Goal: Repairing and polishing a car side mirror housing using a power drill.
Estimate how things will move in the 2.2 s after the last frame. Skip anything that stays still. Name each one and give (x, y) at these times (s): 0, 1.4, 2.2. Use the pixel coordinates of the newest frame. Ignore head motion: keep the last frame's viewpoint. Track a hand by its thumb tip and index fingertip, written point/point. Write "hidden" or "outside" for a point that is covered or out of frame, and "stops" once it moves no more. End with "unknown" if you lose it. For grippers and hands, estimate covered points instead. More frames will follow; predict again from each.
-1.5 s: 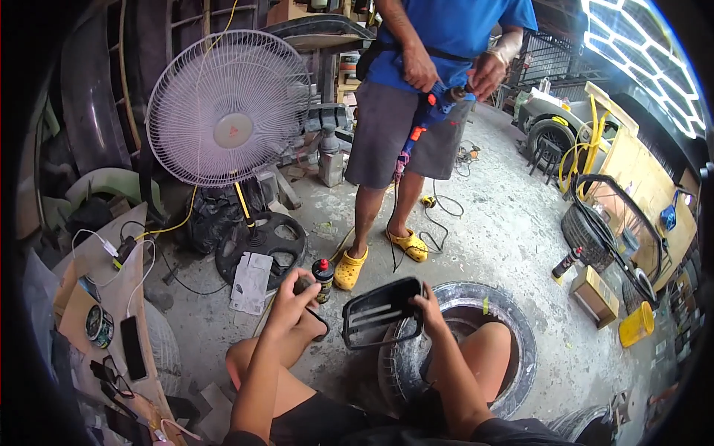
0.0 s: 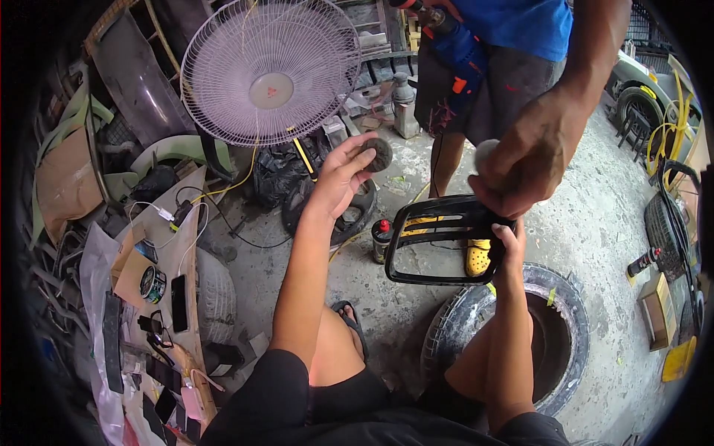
black side mirror housing: (448, 240) (440, 240) (463, 229)
white round polishing pad: (488, 156) (350, 137) (163, 329)
left hand: (368, 151)/(374, 139) (352, 136)/(355, 110) (167, 316)/(163, 312)
right hand: (497, 228)/(507, 199) (485, 228)/(498, 204) (506, 212)/(498, 209)

